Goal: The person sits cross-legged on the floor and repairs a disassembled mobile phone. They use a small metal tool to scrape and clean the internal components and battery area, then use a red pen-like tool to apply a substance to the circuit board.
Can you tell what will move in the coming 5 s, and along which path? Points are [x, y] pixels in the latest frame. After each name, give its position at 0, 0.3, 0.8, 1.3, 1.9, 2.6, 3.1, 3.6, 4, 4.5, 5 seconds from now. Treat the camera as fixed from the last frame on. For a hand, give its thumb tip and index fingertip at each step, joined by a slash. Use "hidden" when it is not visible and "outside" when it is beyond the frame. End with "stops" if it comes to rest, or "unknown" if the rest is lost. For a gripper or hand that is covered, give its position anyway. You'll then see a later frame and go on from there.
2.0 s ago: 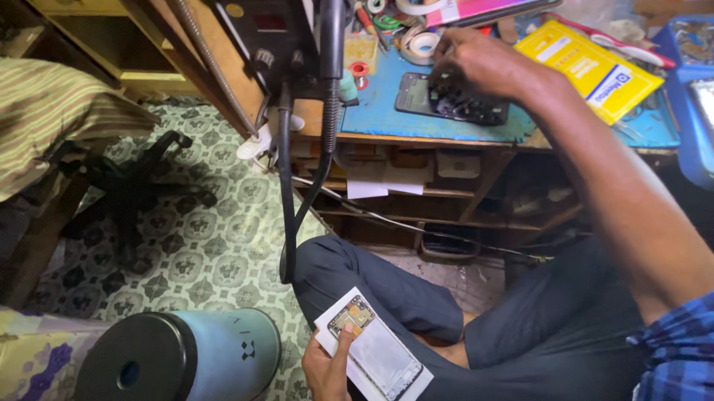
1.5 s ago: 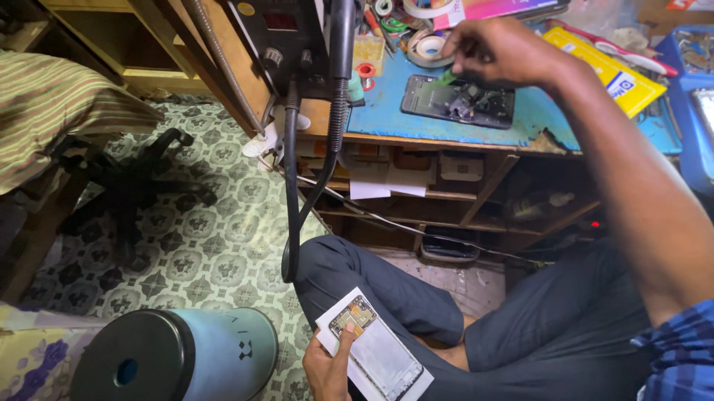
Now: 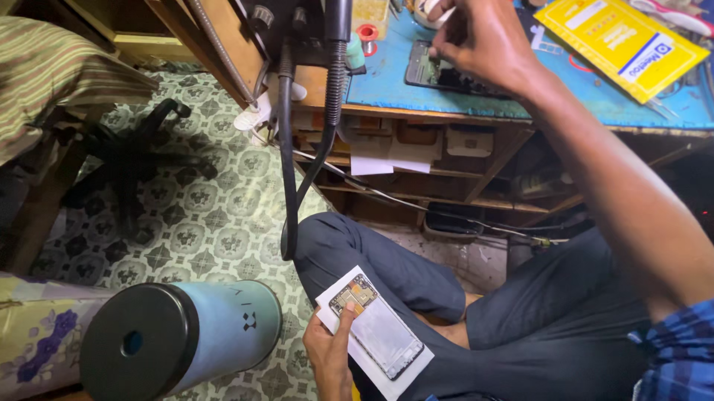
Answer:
phone chassis with circuit board on white foam sheet: [376, 330] [377, 329] [378, 328] [378, 329] [380, 327] [385, 350] [419, 354] [431, 353] [428, 346] [425, 346] [419, 346]
black phone battery: [460, 67] [500, 35] [496, 20] [496, 20] [496, 20] hidden hidden hidden hidden hidden hidden
small metallic phone component: hidden hidden [499, 66] [498, 66] [496, 18] [469, 179] [452, 282] [412, 295] [406, 290] [412, 281] [417, 273]
left hand: [349, 305]/[344, 299] [350, 305]/[346, 297] [353, 305]/[347, 299] [354, 305]/[347, 298] [353, 303]/[347, 296] [362, 329]/[357, 314] [397, 326]/[395, 312] [413, 324]/[404, 308] [413, 323]/[404, 308] [404, 318]/[401, 308] [401, 319]/[396, 306]
right hand: [439, 44]/[439, 18] [493, 26]/[487, 16] [519, 68]/[510, 53] [517, 63]/[506, 54] [510, 19]/[506, 13] unknown

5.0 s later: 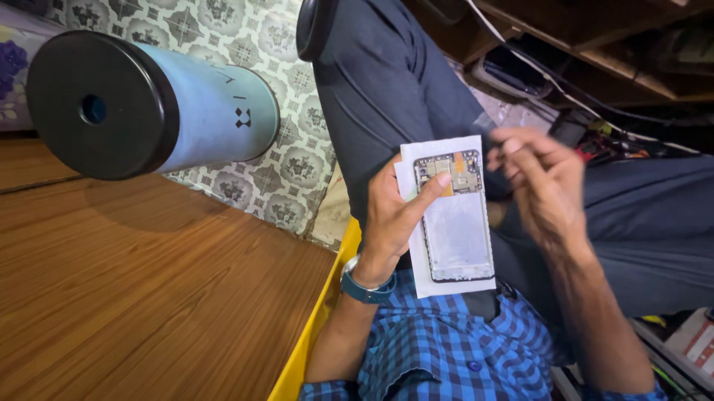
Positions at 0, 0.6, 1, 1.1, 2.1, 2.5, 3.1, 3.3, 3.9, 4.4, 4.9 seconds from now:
phone chassis with circuit board on white foam sheet: [454, 217] [454, 217] [454, 221] [454, 221] [472, 208] [566, 169] [640, 117] [608, 111] [587, 114] [597, 94] [585, 94]
small metallic phone component: [484, 125] [465, 163] [466, 166] [465, 167] hidden hidden hidden hidden hidden hidden hidden
left hand: [446, 179]/[442, 160] [455, 183]/[448, 163] [457, 186]/[450, 165] [458, 187]/[450, 166] [481, 168]/[463, 143] [571, 82]/[567, 46] [642, 29]/[636, 58] [615, 28]/[606, 53] [602, 35]/[582, 55] [590, 20]/[579, 37] [592, 21]/[582, 35]
right hand: [509, 147]/[498, 139] [482, 174]/[483, 153] [479, 176]/[476, 155] [478, 173]/[476, 155] [501, 144]/[490, 141] [610, 89]/[593, 99] [670, 64]/[653, 73] [635, 71]/[626, 76] [625, 71]/[604, 74] [616, 77]/[648, 24] [609, 79]/[630, 33]

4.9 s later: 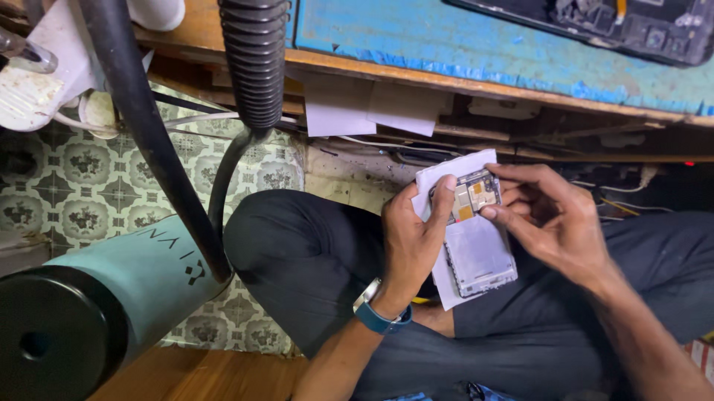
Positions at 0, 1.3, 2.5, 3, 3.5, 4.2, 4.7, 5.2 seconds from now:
phone chassis with circuit board on white foam sheet: [473, 234] [479, 248] [488, 251] [480, 221] [495, 220] [486, 230] [505, 208] [517, 219]
left hand: [452, 181]/[454, 179] [463, 192]/[462, 189] [471, 202]/[474, 203] [486, 213]/[476, 202] [470, 209]/[470, 214] [477, 203]/[441, 167] [469, 224]/[478, 202] [472, 241]/[492, 228]
right hand: [491, 211]/[494, 169] [504, 194]/[492, 193] [511, 189]/[491, 190] [513, 193]/[509, 191] [519, 186]/[515, 187] [506, 186]/[505, 179] [512, 217]/[551, 183] [516, 228]/[520, 203]

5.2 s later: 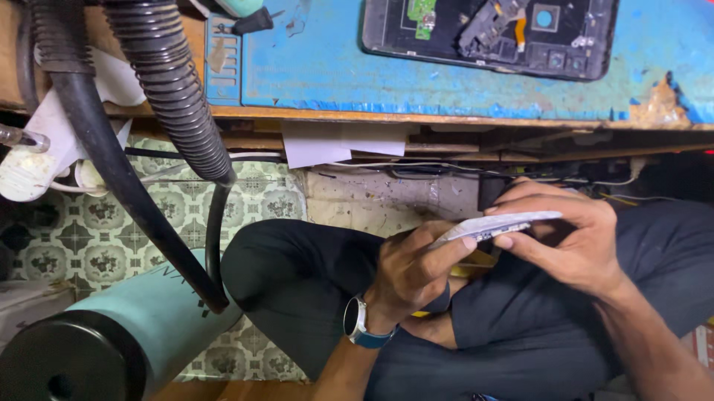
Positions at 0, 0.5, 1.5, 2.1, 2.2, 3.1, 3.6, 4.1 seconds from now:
phone chassis with circuit board on white foam sheet: [496, 228] [499, 230] [495, 231] [505, 227] [494, 226] [475, 258] [476, 256] [470, 249]
left hand: [456, 253]/[468, 241] [477, 264]/[480, 253] [468, 243]/[463, 222] [479, 257]/[480, 245] [472, 256]/[473, 242] [463, 231]/[450, 204] [460, 224]/[452, 203] [440, 207]/[441, 200]
right hand: [499, 236]/[500, 212] [503, 238]/[522, 199] [487, 236]/[492, 215] [502, 237]/[508, 210] [508, 234]/[507, 209] [511, 201]/[492, 192] [499, 204]/[488, 197] [484, 202]/[480, 192]

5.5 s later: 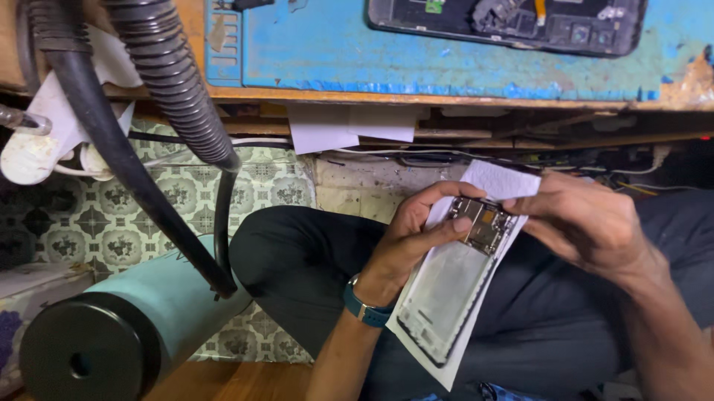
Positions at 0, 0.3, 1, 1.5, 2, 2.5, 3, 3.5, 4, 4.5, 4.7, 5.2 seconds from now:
phone chassis with circuit board on white foam sheet: [457, 276] [463, 271] [497, 229] [501, 226] [462, 226] [474, 242] [486, 267] [478, 253] [484, 247] [489, 240] [491, 240] [489, 246]
left hand: [466, 226]/[475, 196] [469, 228]/[468, 199] [489, 251]/[493, 250] [486, 251]/[500, 235] [455, 202]/[448, 191] [455, 201]/[452, 193] [449, 209]/[437, 230] [443, 200]/[450, 192] [452, 186]/[463, 174] [459, 174]/[471, 168] [460, 176]/[474, 168] [464, 180]/[477, 173]
right hand: [515, 230]/[517, 202] [525, 226]/[523, 202] [517, 223]/[515, 209] [511, 220]/[512, 209] [483, 197]/[487, 183] [498, 189]/[498, 192] outside/[554, 385] outside outside outside outside outside

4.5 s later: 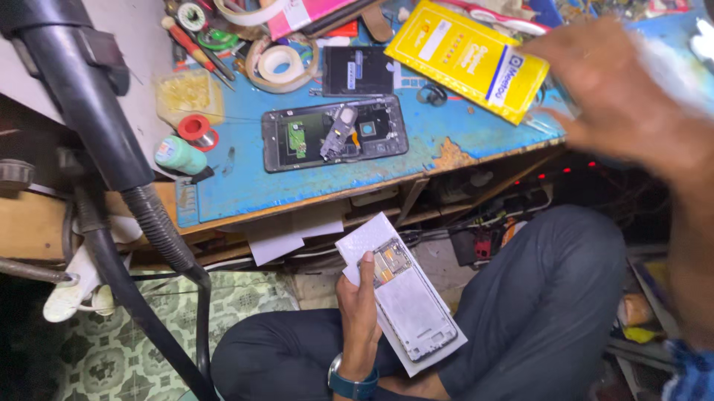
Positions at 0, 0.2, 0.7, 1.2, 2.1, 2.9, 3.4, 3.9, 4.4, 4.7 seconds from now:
yellow Meetoo package: [469, 60] [439, 55] [425, 43] [463, 32] stops
red pen-like tool: hidden hidden hidden hidden hidden [445, 89] [446, 92] [494, 81] [544, 59] [557, 90]
left hand: [367, 256]/[378, 249] [368, 256]/[379, 248] [371, 258]/[382, 251] [371, 259]/[384, 254] [367, 265]/[383, 259] [370, 265]/[386, 258] stops
right hand: [530, 110]/[519, 54] [495, 117]/[498, 51] [482, 88]/[478, 53] [627, 128]/[624, 67] [514, 112]/[512, 82] [416, 120]/[461, 71] [420, 116]/[464, 76] [466, 104]/[475, 85] [495, 91]/[513, 42] [512, 123]/[552, 78]

